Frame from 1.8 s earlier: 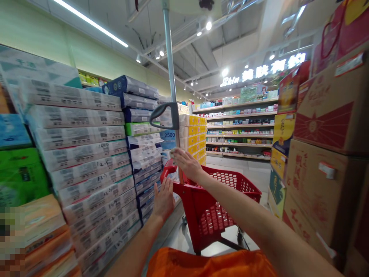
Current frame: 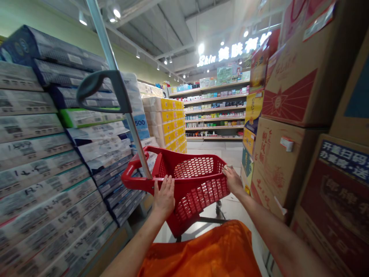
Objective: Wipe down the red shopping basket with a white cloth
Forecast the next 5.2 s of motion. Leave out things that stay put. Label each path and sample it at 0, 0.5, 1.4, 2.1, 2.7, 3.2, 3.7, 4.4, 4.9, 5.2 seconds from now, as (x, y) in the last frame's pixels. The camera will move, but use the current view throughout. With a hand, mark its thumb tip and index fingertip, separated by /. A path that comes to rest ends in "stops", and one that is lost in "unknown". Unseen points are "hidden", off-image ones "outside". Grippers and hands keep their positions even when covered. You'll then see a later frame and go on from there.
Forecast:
red shopping cart with flag pole: (184, 189) (188, 188) (186, 184) (188, 179) (183, 180) (182, 182) (183, 183) (184, 179) (185, 181) (182, 183)
white cloth: (226, 168) (211, 171) (174, 170) (185, 168) (200, 164) (189, 159) (172, 164) (166, 163) (165, 165) (139, 167)
left hand: (171, 195)/(175, 179) (169, 197)/(170, 178) (156, 181)/(156, 176) (187, 179)/(180, 178) (176, 174)/(170, 164) (174, 179)/(171, 166) (170, 173)/(171, 162) (163, 173)/(167, 164) (160, 174)/(165, 166) (139, 174)/(142, 166)
right hand: (226, 174)/(220, 170) (210, 178)/(204, 172) (177, 178)/(172, 170) (189, 175)/(181, 168) (205, 168)/(194, 166) (193, 170)/(184, 164) (175, 169)/(171, 156) (193, 169)/(193, 167) (201, 169)/(196, 167) (200, 171)/(195, 168)

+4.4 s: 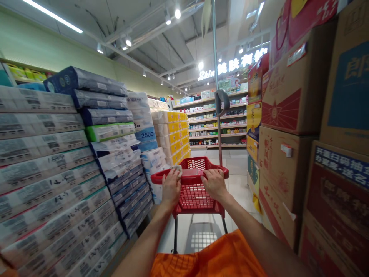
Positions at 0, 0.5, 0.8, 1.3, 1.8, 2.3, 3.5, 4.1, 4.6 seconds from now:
red shopping cart with flag pole: (194, 185) (196, 186) (193, 188) (189, 189) stops
white cloth: (178, 170) (177, 172) (153, 174) (157, 174) (190, 170) (194, 171) (197, 168) (180, 169) (168, 171)
left hand: (176, 180)/(178, 171) (173, 181)/(176, 174) (154, 181)/(156, 174) (156, 181)/(159, 174) (188, 178)/(193, 172) (191, 181)/(196, 173) (199, 177)/(203, 169) (183, 177)/(185, 169) (169, 178)/(173, 171)
right hand: (202, 175)/(201, 173) (209, 175)/(205, 173) (209, 177)/(204, 174) (203, 180)/(198, 174) (209, 176)/(204, 176) (210, 175)/(204, 176) (220, 174)/(213, 169) (212, 173)/(208, 171) (205, 179)/(200, 175)

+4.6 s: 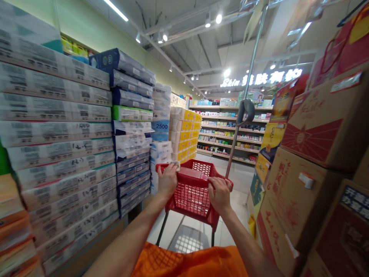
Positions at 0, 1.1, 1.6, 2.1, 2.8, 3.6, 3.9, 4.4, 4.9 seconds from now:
red shopping cart with flag pole: (193, 191) (198, 190) (199, 190) stops
white cloth: (176, 165) (179, 167) (176, 166) (186, 167) (188, 166) (231, 185) (213, 178) (216, 178) (213, 179)
left hand: (176, 172)/(180, 166) (175, 174)/(180, 169) (173, 172)/(178, 167) (184, 173)/(189, 168) (187, 173)/(191, 168) (189, 180)/(191, 171) (190, 180)/(190, 171) (193, 183)/(192, 173) (197, 183)/(195, 173)
right hand: (211, 184)/(207, 179) (222, 185)/(216, 180) (222, 186)/(216, 181) (223, 187)/(216, 180) (223, 186)/(216, 178) (234, 181)/(227, 177) (213, 187)/(208, 178) (212, 189)/(210, 178) (215, 187)/(210, 180)

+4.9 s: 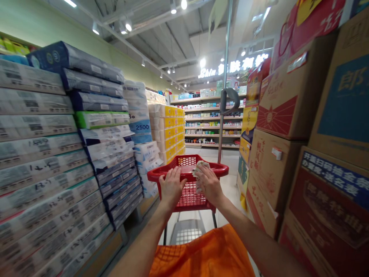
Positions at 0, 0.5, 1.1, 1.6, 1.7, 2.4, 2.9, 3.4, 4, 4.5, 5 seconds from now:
red shopping cart with flag pole: (190, 183) (190, 183) (189, 185) (186, 186) (185, 186) (184, 186) (181, 185) (180, 185) (178, 186) (175, 184) (173, 184)
white cloth: (199, 171) (190, 171) (200, 170) (198, 169) (206, 168) (181, 169) (196, 168) (183, 169) (181, 169) (182, 167) (167, 167)
left hand: (184, 178)/(182, 168) (178, 179)/(176, 169) (182, 179)/(178, 170) (174, 182)/(170, 172) (172, 182)/(167, 172) (165, 183)/(163, 174) (158, 184)/(156, 175) (157, 185)/(154, 175) (156, 186)/(155, 175) (187, 175)/(185, 162) (169, 173)/(170, 166)
right hand: (202, 177)/(197, 172) (195, 178)/(188, 172) (205, 174)/(199, 169) (200, 170)/(194, 166) (207, 166)/(202, 163) (183, 176)/(176, 171) (199, 172)/(193, 168) (186, 175)/(179, 171) (184, 174)/(177, 170) (185, 165)/(186, 152) (192, 168)/(191, 162)

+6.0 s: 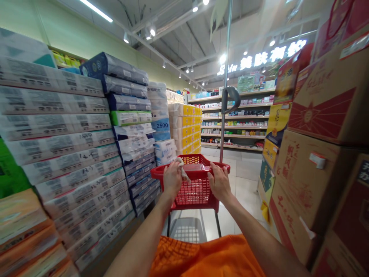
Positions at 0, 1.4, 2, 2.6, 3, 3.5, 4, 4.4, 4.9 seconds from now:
red shopping cart with flag pole: (190, 182) (192, 183) (193, 183) (194, 182) (194, 182) (197, 181) (202, 183) (196, 181) (186, 181)
white cloth: (182, 168) (192, 172) (187, 170) (183, 170) (202, 170) (200, 173) (194, 176) (199, 178) (208, 177)
left hand: (181, 167)/(183, 164) (192, 172)/(195, 167) (187, 171)/(190, 166) (183, 169)/(186, 165) (202, 172)/(205, 167) (198, 171)/(201, 166) (193, 173)/(194, 173) (195, 176)/(199, 173) (204, 175)/(208, 172)
right hand: (210, 172)/(209, 162) (212, 175)/(210, 165) (213, 174)/(212, 165) (213, 175)/(212, 165) (215, 175)/(213, 166) (219, 174)/(216, 165) (234, 168)/(228, 163) (215, 173)/(209, 170) (223, 171)/(216, 167)

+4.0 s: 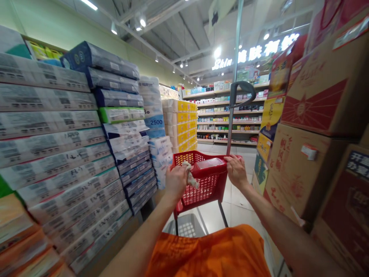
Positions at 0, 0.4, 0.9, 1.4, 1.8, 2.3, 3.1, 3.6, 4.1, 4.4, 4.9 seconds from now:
red shopping cart with flag pole: (197, 179) (191, 178) (181, 178) (182, 181) (182, 179) stops
white cloth: (189, 173) (194, 174) (203, 173) (204, 174) (212, 172) (210, 170) (206, 170) (206, 169) (198, 170) (190, 174) (207, 181)
left hand: (188, 169)/(189, 170) (191, 173)/(194, 169) (200, 171)/(203, 168) (201, 178)/(203, 171) (209, 176)/(212, 169) (205, 175)/(209, 168) (204, 174)/(208, 167) (203, 174)/(208, 167) (196, 177)/(201, 170) (189, 179)/(193, 172) (199, 178)/(213, 176)
right hand: (229, 163)/(224, 158) (211, 168)/(204, 166) (218, 166)/(211, 163) (223, 168)/(218, 164) (222, 170)/(216, 168) (227, 167)/(221, 166) (230, 164)/(226, 156) (231, 162)/(226, 155) (230, 159)/(226, 154) (230, 160)/(225, 155) (205, 189)/(206, 174)

